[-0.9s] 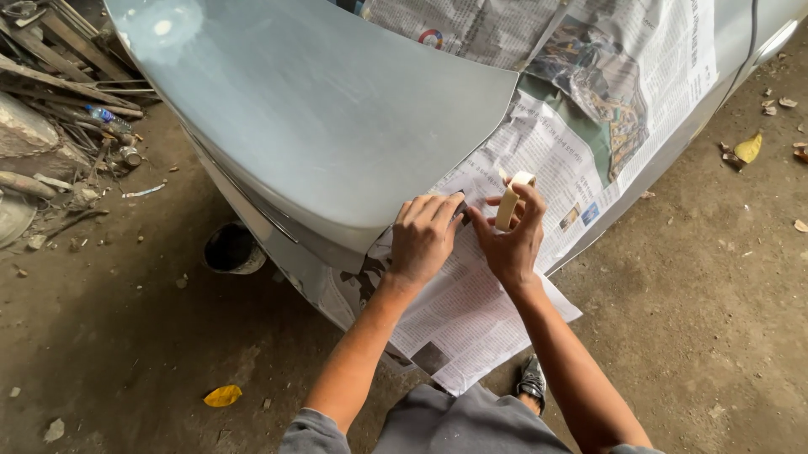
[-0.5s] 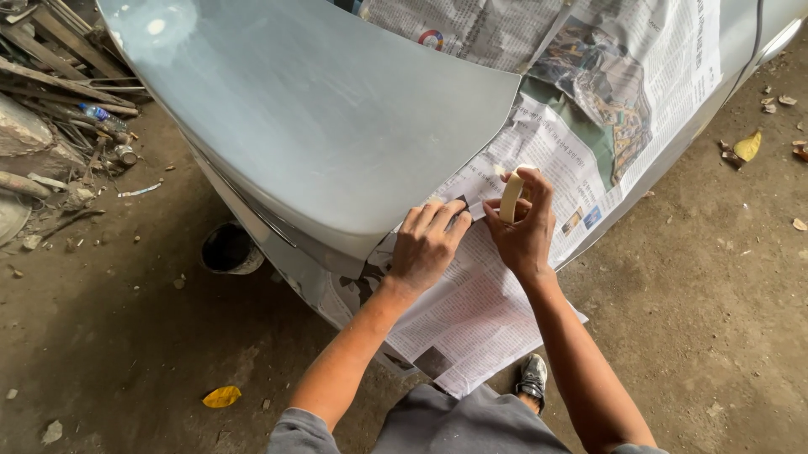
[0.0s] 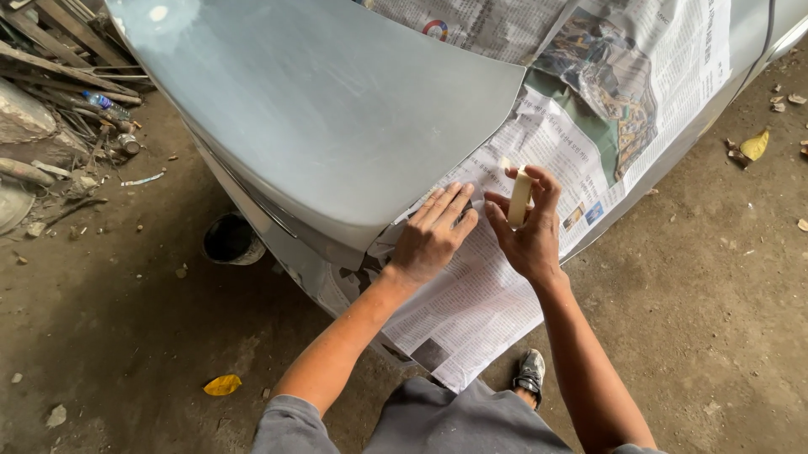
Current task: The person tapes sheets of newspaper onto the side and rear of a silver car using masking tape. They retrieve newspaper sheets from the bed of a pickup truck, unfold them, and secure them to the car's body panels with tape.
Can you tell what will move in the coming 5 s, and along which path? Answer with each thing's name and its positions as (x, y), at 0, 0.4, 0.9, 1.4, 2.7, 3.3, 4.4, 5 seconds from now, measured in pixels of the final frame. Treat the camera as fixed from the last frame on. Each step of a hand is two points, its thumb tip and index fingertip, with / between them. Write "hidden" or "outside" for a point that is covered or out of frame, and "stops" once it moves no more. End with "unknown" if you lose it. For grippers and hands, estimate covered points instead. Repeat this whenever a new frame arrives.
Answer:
roll of masking tape: (521, 198) (517, 197) (524, 202) (520, 201) (543, 186) (550, 268) (568, 281) (542, 308)
left hand: (461, 215)/(470, 209) (469, 223)/(463, 222) (466, 219)/(473, 211) (466, 220)/(467, 228) (475, 221)/(477, 219) (543, 287)/(532, 261) (472, 178)/(465, 178) (477, 180)/(468, 175)
right hand: (492, 204)/(528, 168) (486, 207)/(524, 170) (493, 214)/(533, 176) (487, 211)/(519, 175) (487, 195)/(538, 162) (550, 292)/(551, 243) (594, 250)/(580, 258) (555, 287)/(545, 290)

